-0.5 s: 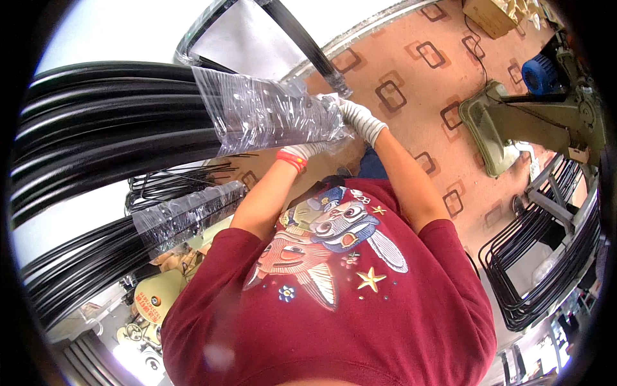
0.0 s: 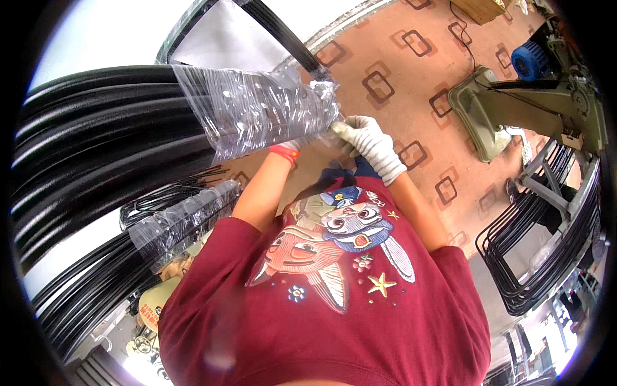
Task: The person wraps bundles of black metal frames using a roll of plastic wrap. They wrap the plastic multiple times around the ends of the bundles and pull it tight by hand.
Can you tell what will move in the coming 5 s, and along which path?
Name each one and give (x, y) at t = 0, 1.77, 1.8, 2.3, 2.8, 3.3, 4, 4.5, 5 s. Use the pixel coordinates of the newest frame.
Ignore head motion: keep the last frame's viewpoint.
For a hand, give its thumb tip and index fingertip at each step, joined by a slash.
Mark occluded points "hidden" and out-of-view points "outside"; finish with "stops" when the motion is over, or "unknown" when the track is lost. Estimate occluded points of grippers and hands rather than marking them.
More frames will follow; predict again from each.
roll of clear plastic wrap: hidden (288, 151) (289, 151) (293, 151) (316, 127) stops
left hand: (317, 101)/(328, 93) (282, 159)/(298, 140) (284, 160)/(299, 141) (298, 197)/(302, 181) (296, 242)/(296, 236) (305, 224)/(308, 214) (314, 231)/(315, 227) (313, 234)/(313, 224) (322, 235)/(319, 221)
right hand: (332, 126)/(337, 129) (359, 131)/(362, 121) (349, 137)/(353, 125) (297, 171)/(312, 136) (316, 151)/(327, 112) (313, 149)/(320, 114) (320, 147)/(323, 110) (321, 144)/(319, 109) (319, 147)/(321, 114)

